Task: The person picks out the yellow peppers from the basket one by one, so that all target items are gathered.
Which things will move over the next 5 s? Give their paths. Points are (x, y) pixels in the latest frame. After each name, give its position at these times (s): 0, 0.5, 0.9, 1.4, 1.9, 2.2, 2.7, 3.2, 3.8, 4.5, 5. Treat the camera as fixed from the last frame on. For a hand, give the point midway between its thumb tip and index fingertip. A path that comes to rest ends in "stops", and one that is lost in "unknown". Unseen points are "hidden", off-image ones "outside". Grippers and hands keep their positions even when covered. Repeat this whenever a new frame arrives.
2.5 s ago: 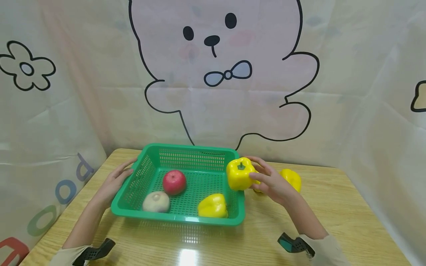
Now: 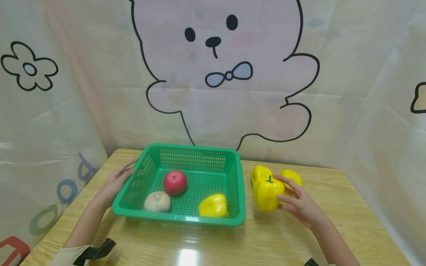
yellow bell pepper: (268, 194) (270, 200) (269, 205) (268, 209) stops
right hand: (278, 187) (282, 192) (281, 193) (280, 199) (280, 200) (279, 200) (279, 199) (277, 197) (277, 196) (284, 197) (289, 196)

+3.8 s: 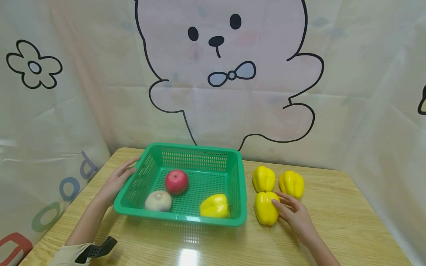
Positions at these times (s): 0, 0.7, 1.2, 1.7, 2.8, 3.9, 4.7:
right hand: (279, 197) (286, 198) (291, 197) (292, 197) (275, 191) (242, 182) (228, 180)

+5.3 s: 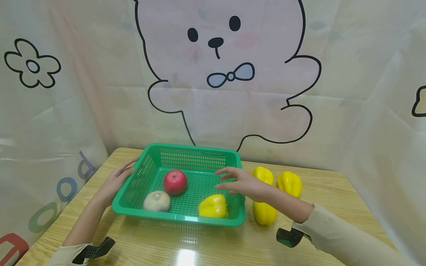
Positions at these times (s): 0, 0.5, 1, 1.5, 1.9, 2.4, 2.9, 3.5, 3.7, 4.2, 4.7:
yellow bell pepper: (213, 207) (213, 207) (213, 207) (213, 207) (213, 207) (212, 207) (208, 205) (207, 202) (206, 201) (207, 194) (206, 188)
right hand: (218, 182) (212, 187) (209, 191) (207, 199) (208, 204) (209, 203) (207, 199) (207, 194) (207, 192) (209, 182) (210, 175)

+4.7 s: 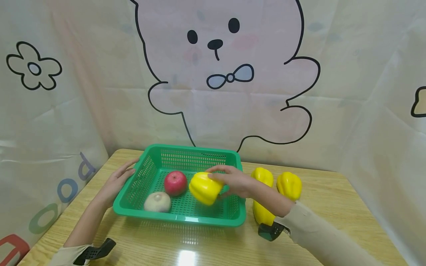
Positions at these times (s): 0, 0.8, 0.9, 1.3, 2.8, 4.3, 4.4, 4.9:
yellow bell pepper: (206, 188) (208, 185) (209, 184) (211, 182) (221, 185) (239, 185) (241, 185) (247, 188)
right hand: (210, 176) (213, 173) (215, 172) (218, 172) (229, 177) (247, 178) (249, 178) (254, 179)

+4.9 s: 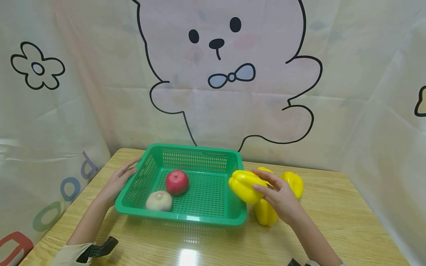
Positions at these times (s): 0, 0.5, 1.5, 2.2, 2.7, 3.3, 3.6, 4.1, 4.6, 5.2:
yellow bell pepper: (248, 187) (255, 190) (267, 194) (270, 194) (273, 195) (279, 198) (283, 199) (289, 202) (295, 204) (298, 208)
right hand: (256, 179) (262, 181) (276, 187) (277, 187) (280, 187) (287, 190) (291, 191) (295, 192) (299, 193) (302, 199)

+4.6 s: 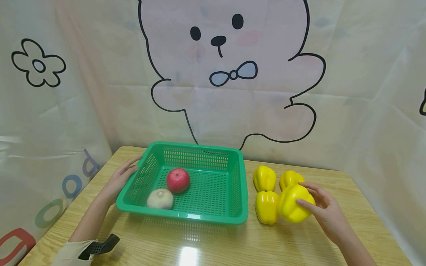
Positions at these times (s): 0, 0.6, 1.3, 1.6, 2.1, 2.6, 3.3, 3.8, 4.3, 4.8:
yellow bell pepper: (296, 203) (299, 207) (302, 211) (301, 211) (300, 210) (300, 211) (300, 213) stops
right hand: (301, 193) (304, 199) (305, 201) (305, 201) (303, 201) (303, 201) (305, 205) stops

